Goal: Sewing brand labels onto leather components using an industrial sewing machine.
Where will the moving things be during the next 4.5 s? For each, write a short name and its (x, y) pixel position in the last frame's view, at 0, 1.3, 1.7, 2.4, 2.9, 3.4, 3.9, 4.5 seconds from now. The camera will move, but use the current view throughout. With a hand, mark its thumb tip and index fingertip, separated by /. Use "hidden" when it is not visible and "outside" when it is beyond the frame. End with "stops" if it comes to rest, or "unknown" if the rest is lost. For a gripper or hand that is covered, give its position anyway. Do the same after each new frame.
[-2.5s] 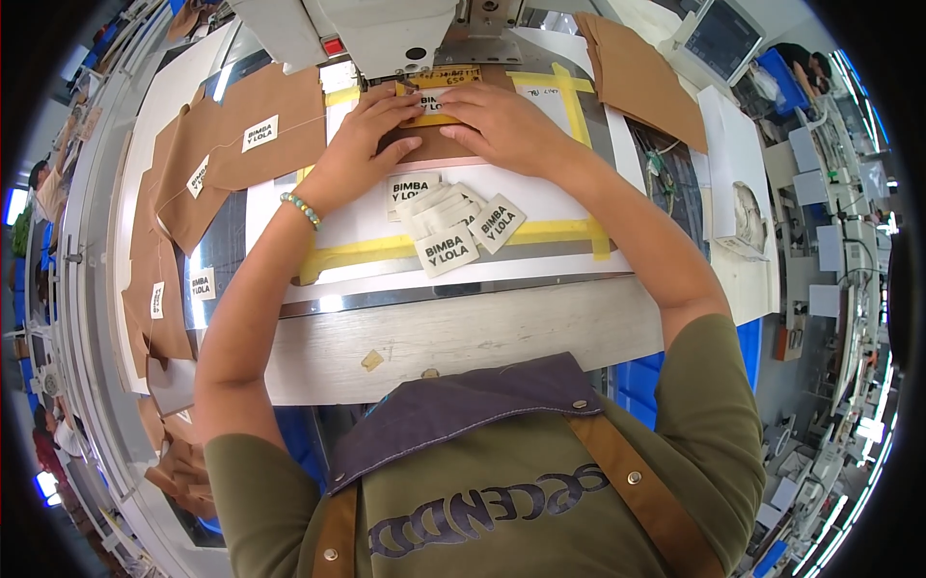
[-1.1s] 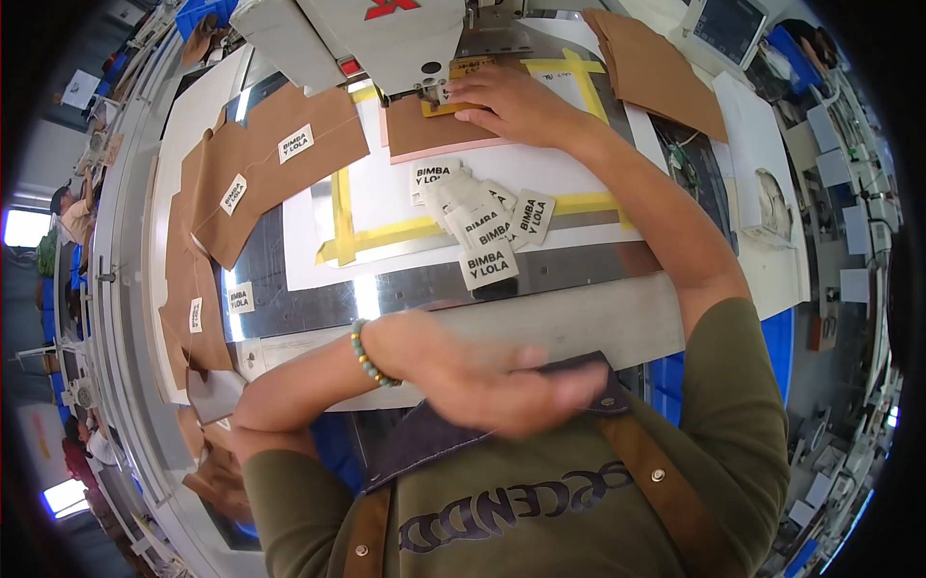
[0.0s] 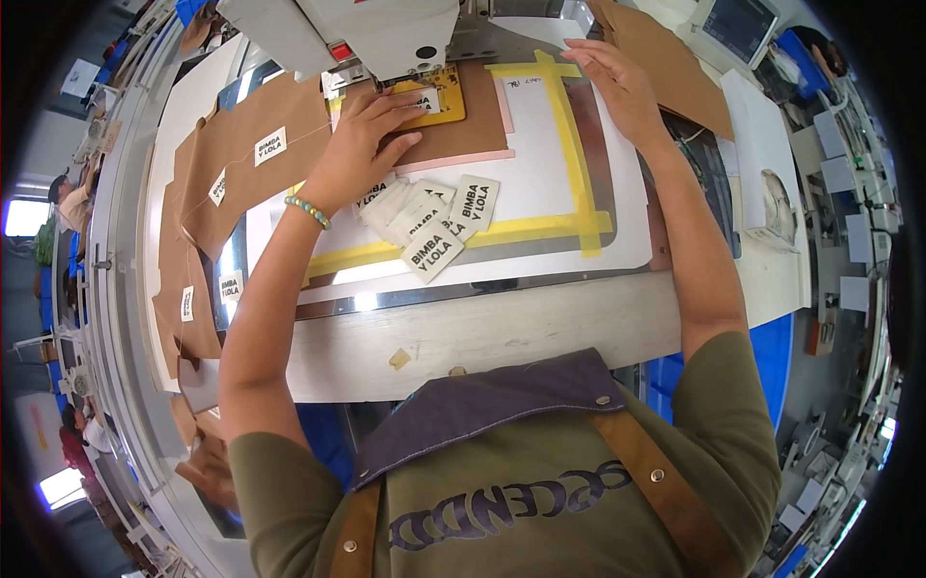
brown leather panel: (431, 118) (426, 104) (419, 102) (449, 114) (428, 119) (297, 136) stops
white brand label: (420, 101) (413, 89) (414, 91) (414, 91) (425, 119) (289, 144) stops
left hand: (413, 137)/(417, 110) (408, 118)/(421, 95) (356, 139)/(352, 101) (388, 154)/(390, 109) (359, 158)/(367, 147) (233, 199)/(239, 182) (276, 181)/(286, 146) (484, 244)/(497, 176)
right hand: (580, 61)/(565, 56) (549, 92)/(541, 84) (520, 136)/(503, 114) (527, 147)/(518, 119) (526, 149)/(524, 142) (616, 116)/(614, 103) (656, 89)/(656, 83) (641, 71)/(635, 57)

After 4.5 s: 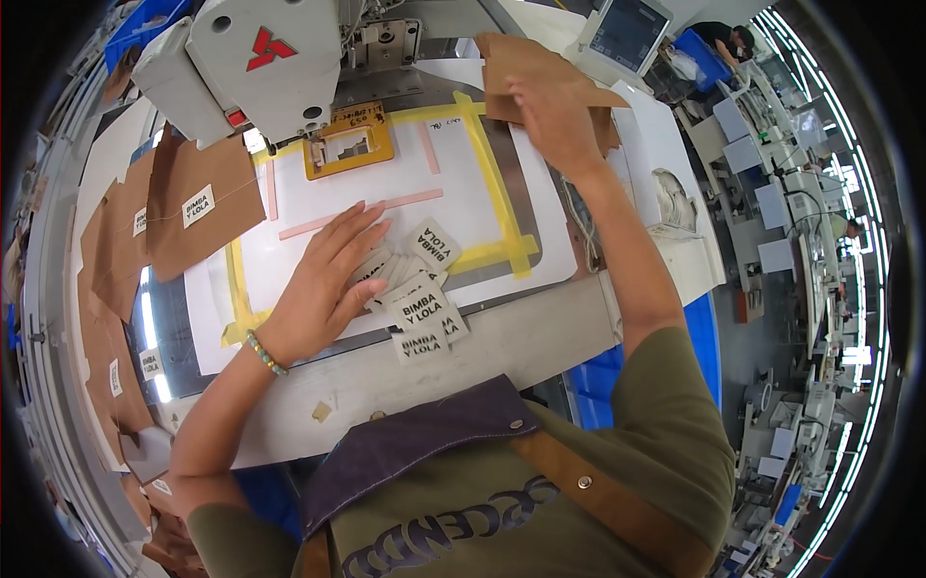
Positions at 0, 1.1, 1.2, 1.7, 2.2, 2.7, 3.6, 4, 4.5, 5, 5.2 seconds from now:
brown leather panel: (543, 79) (405, 148) (403, 151) (402, 146) (355, 169) (350, 170) stops
pile of white brand labels: (405, 277) (405, 277) (405, 277) (405, 277) (405, 277) (405, 277) (405, 277) (405, 277) (405, 277) (405, 277) (385, 278)
small bunch of white labels: (427, 329) (427, 329) (427, 329) (427, 329) (427, 329) (427, 329) (427, 329) (427, 329) (427, 329) (436, 355) (436, 359)
left hand: (382, 290)/(386, 224) (305, 219)/(316, 198) (303, 233)/(316, 212) (318, 214)/(331, 196) (293, 246)/(290, 210) (293, 254)/(289, 212) (305, 267)/(305, 209) (303, 258)/(296, 204) (286, 254)/(292, 212) (355, 318)/(375, 275) (390, 360)/(428, 315)
right hand: (523, 99)/(517, 87) (438, 182)/(416, 164) (436, 188)/(415, 171) (469, 169)/(443, 152) (444, 203)/(420, 164) (437, 207)/(414, 157) (438, 227)/(416, 178) (440, 216)/(415, 168) (439, 219)/(416, 189) (465, 386)/(444, 374) (461, 387)/(444, 376)

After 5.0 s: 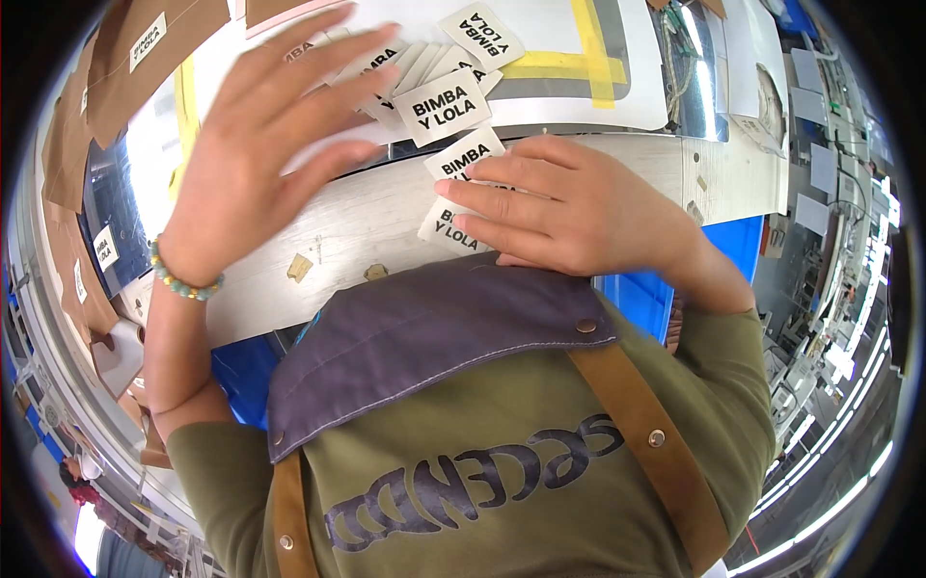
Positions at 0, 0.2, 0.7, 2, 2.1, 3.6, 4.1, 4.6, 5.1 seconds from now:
brown leather panel: (297, 9) (297, 9) (297, 9) (297, 9) (297, 9) (297, 9) (297, 9) (297, 9) outside
pile of white brand labels: (420, 75) (398, 79) (379, 49) (329, 30) stops
left hand: (345, 131)/(383, 64) (397, 195)/(462, 131) (364, 109)/(395, 65) outside outside (332, 1)/outside outside (269, 13)/outside (469, 314)/(522, 266)
right hand: (502, 241)/(476, 220) (495, 240)/(473, 222) (493, 223)/(474, 207) outside outside outside outside outside outside

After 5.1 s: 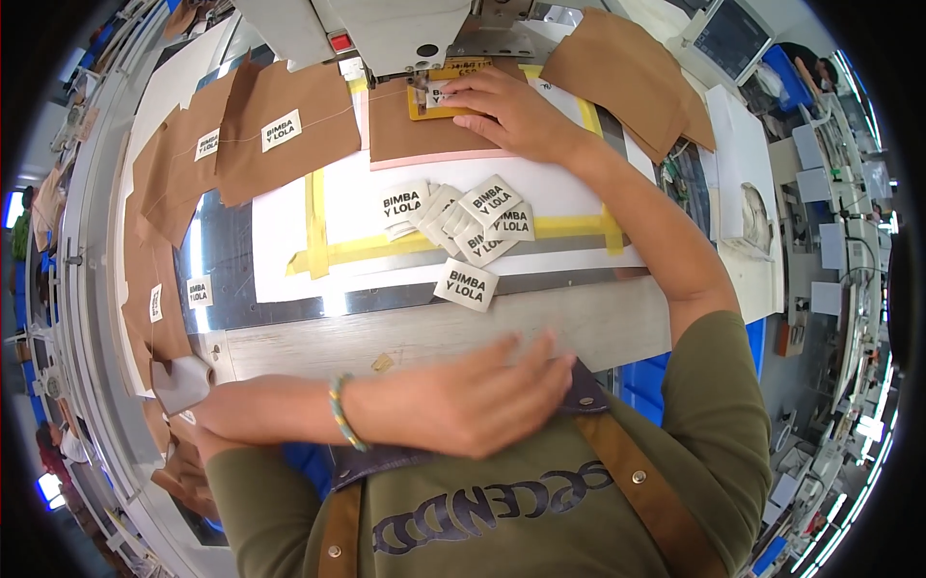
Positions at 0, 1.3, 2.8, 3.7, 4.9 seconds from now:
brown leather panel: (441, 120) (436, 115) (419, 101) (427, 113) (283, 142)
white brand label: (441, 95) (421, 96) (408, 81) (276, 141) (276, 141)
pile of white brand labels: (462, 220) (462, 220) (462, 220) (462, 220) (450, 245)
left hand: (515, 402)/(551, 372) (397, 132)/(405, 99) (400, 114)/(412, 89) (374, 145)/(375, 99) (406, 333)/(407, 308)
right hand: (460, 123)/(445, 104) (562, 76)/(558, 67) (549, 83)/(542, 74) (507, 138)/(504, 112) (506, 294)/(460, 244)

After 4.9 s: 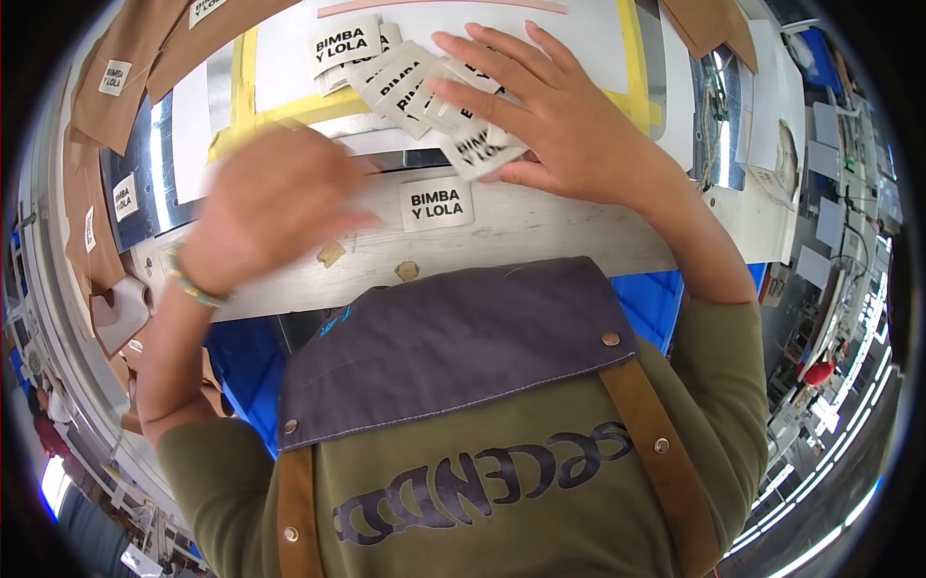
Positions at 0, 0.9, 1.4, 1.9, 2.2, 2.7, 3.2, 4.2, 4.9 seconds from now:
pile of white brand labels: (420, 90) (448, 59) (452, 73) stops
left hand: (356, 213)/(355, 179) (423, 116)/(461, 43) (478, 77)/(513, 6) outside outside outside outside (367, 6)/outside outside
right hand: (494, 167)/(435, 95) outside outside outside outside outside outside (533, 26)/outside (595, 12)/outside

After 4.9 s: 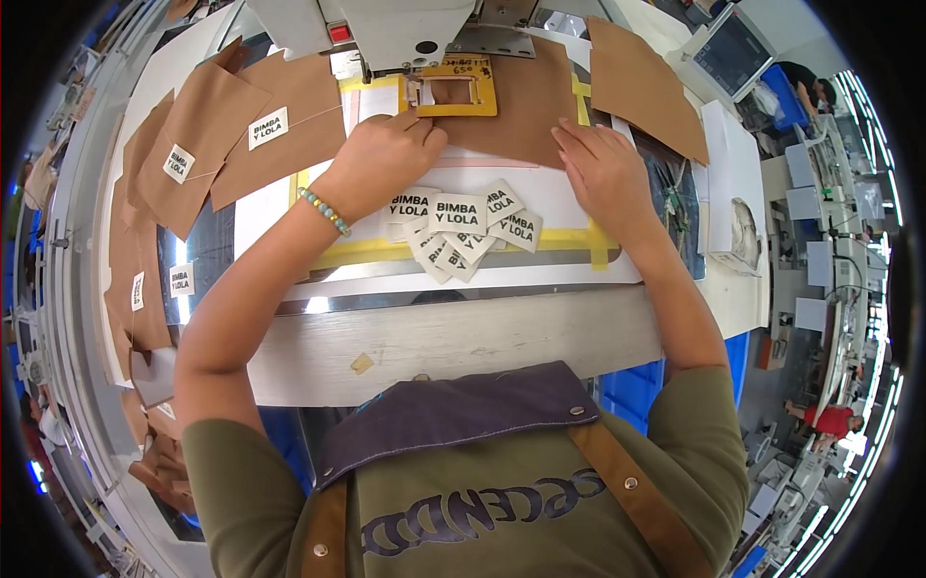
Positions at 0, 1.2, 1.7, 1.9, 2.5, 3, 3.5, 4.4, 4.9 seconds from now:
brown leather panel: (499, 107) (442, 116) (446, 119) (443, 118) (439, 120) (439, 120) (442, 119) stops
left hand: (418, 151)/(420, 146) (376, 190)/(376, 150) (371, 194)/(372, 142) (371, 195)/(375, 142) (369, 196)/(368, 149) (366, 196)/(369, 144) (368, 196)/(372, 150) (284, 154)/(285, 121) (437, 251)/(451, 196)
right hand: (564, 157)/(559, 131) (532, 186)/(527, 136) (532, 187)/(525, 133) (535, 183)/(526, 131) (533, 189)/(527, 135) (526, 194)/(512, 143) (530, 195)/(514, 154) (577, 194)/(575, 163) (549, 221)/(537, 204)

